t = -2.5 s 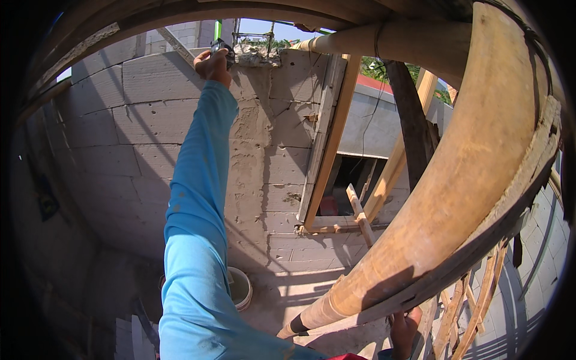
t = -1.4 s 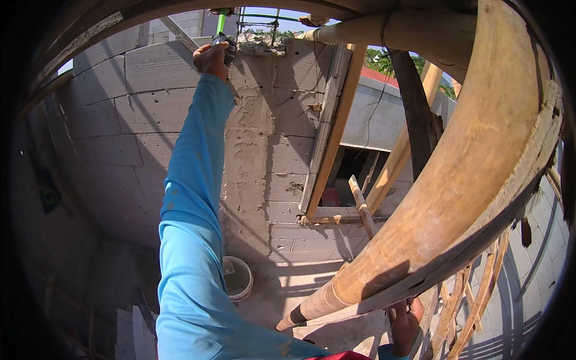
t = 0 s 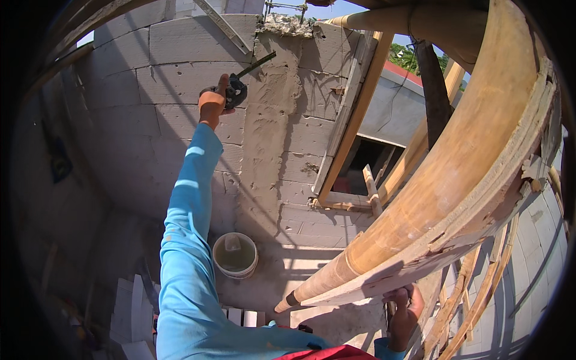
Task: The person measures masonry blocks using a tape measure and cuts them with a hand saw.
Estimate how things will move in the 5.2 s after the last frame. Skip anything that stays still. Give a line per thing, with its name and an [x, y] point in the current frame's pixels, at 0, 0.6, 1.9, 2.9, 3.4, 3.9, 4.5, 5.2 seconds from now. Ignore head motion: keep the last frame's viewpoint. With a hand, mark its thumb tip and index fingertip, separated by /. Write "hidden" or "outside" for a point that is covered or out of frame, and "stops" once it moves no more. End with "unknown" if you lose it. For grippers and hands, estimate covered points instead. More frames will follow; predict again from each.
black tape measure with green blade: [233, 92] [237, 268] outside outside outside outside [122, 339] [132, 357]
short cut masonry block: [138, 352] [138, 352] [138, 352] [138, 352] outside outside [118, 324] [122, 325]
left hand: [228, 73]/[226, 91] [225, 260]/[237, 262] outside outside outside outside [114, 318]/[116, 316] [118, 330]/[115, 322]
right hand: [403, 288]/[395, 286] [404, 309]/[395, 298] outside outside outside outside [115, 338]/[124, 335] [125, 356]/[135, 354]

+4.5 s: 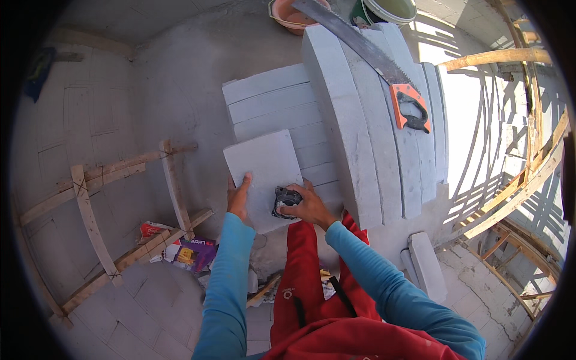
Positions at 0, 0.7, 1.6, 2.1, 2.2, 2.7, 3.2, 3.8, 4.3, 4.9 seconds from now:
black tape measure with green blade: [287, 202] [370, 220] [438, 146] stops
hand saw with orange handle: [373, 61] [373, 61] [373, 61] [417, 109] [417, 112] [421, 117] stops
short cut masonry block: [265, 177] [268, 175] [297, 203] stops
long gray masonry block: [340, 121] [340, 121] [340, 121] [350, 130] [347, 130] [351, 129] [348, 134] [298, 162] [275, 168] [273, 170]
left hand: [248, 173]/[239, 170] [264, 193]/[249, 180] [344, 210]/[358, 199] [345, 206]/[357, 197] [345, 207]/[357, 198] [342, 206]/[354, 193] [353, 218]/[360, 206] [268, 259]/[271, 249] [225, 242]/[220, 236] [219, 238]/[216, 232]
right hand: [280, 212]/[286, 190] [363, 229]/[378, 206] [410, 134]/[414, 115] [424, 185]/[429, 170] [425, 185]/[432, 170] [314, 43]/[317, 11] [299, 39]/[298, 17] [310, 38]/[323, 21] [330, 89]/[344, 79] [327, 113]/[346, 95]

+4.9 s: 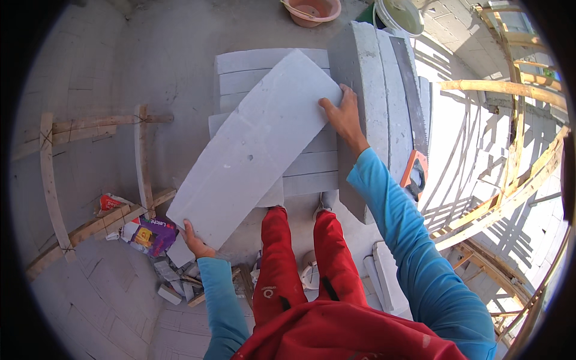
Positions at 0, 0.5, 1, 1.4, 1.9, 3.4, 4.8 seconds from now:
black tape measure with green blade: [423, 154] [423, 154] [413, 158] [427, 223] [286, 274] [211, 256] [218, 256]
long gray masonry block: [253, 153] [233, 143] [250, 154] stops
left hand: [184, 222]/[181, 215] [187, 232]/[186, 233] [244, 250]/[233, 252] [359, 240]/[353, 225] [288, 278]/[278, 263] [213, 252]/[217, 248] [221, 247]/[227, 246]
right hand: [322, 100]/[343, 87] [439, 156]/[441, 151] [412, 167]/[424, 150] [427, 234]/[438, 201] [282, 297]/[280, 267] [314, 124]/[321, 122] [307, 138]/[312, 136]

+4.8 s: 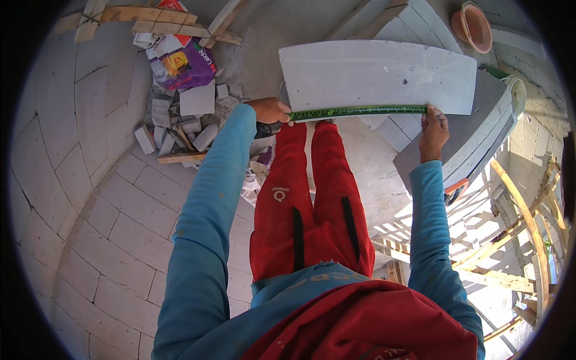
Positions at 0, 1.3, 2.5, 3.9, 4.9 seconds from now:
black tape measure with green blade: [266, 127] [258, 112] [260, 80] [316, 172] [449, 183]
long gray masonry block: [380, 78] [380, 78] [380, 78] [380, 78] [368, 60]
left hand: [287, 121]/[289, 123] [277, 107]/[278, 111] [275, 75]/[277, 78] [355, 150]/[338, 146] [278, 82]/[267, 85]
right hand: [430, 107]/[433, 109] [431, 95]/[433, 97] [434, 65]/[435, 68] [380, 167]/[364, 161] [450, 188]/[454, 190]

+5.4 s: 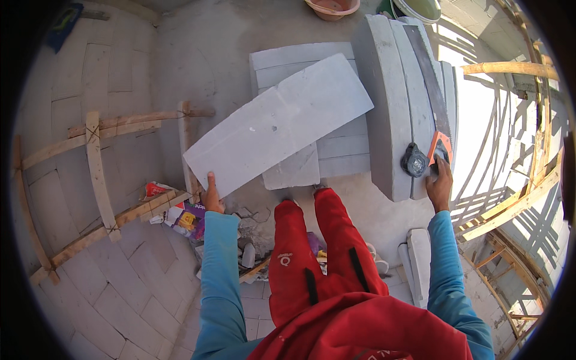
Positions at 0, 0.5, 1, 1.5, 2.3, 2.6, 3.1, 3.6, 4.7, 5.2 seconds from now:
hand saw with orange handle: [434, 101] [462, 108] [322, 107] [305, 109] [303, 108] [314, 134] [320, 144] [320, 146] [323, 148] [328, 159]
long gray masonry block: [277, 124] [281, 120] [280, 117] [283, 115] [283, 114] [283, 117] stops
left hand: [212, 172]/[213, 176] [206, 162]/[197, 160] [275, 89]/[265, 84] [286, 76]/[273, 83] [287, 75]/[277, 82] [282, 77]/[275, 80] [285, 78]/[271, 78] stops
right hand: [434, 174]/[438, 159] [466, 172]/[466, 170] [345, 170]/[349, 163] [326, 155]/[332, 147] [325, 156]/[330, 148] [340, 184]/[344, 179] [342, 196]/[345, 191] [341, 196]/[345, 192] [343, 201]/[347, 198] [346, 211]/[350, 208]

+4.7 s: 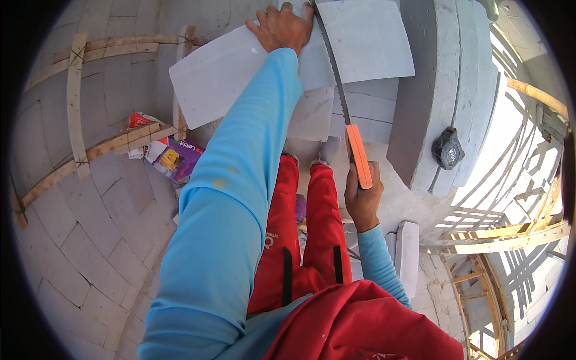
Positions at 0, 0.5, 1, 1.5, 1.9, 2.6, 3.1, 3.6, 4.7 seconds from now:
hand saw with orange handle: [341, 94] [344, 112] [345, 122] [341, 102] [341, 100] [348, 127] [342, 93] [332, 66] [333, 53]
left hand: [308, 7]/[286, 7] [307, 7]/[286, 8] [303, 8]/[287, 7] [296, 7]/[291, 8] [295, 8]/[292, 9] [294, 9]/[288, 8] [294, 8]/[292, 10] [294, 9]/[292, 11] [308, 22]/[302, 20]
right hand: [350, 171]/[356, 167] [350, 183]/[356, 181] [352, 188]/[356, 186] [353, 175]/[356, 173] [355, 176]/[358, 175] [360, 190]/[362, 191] [357, 171]/[360, 170] [350, 147]/[355, 148] [344, 130]/[357, 103]

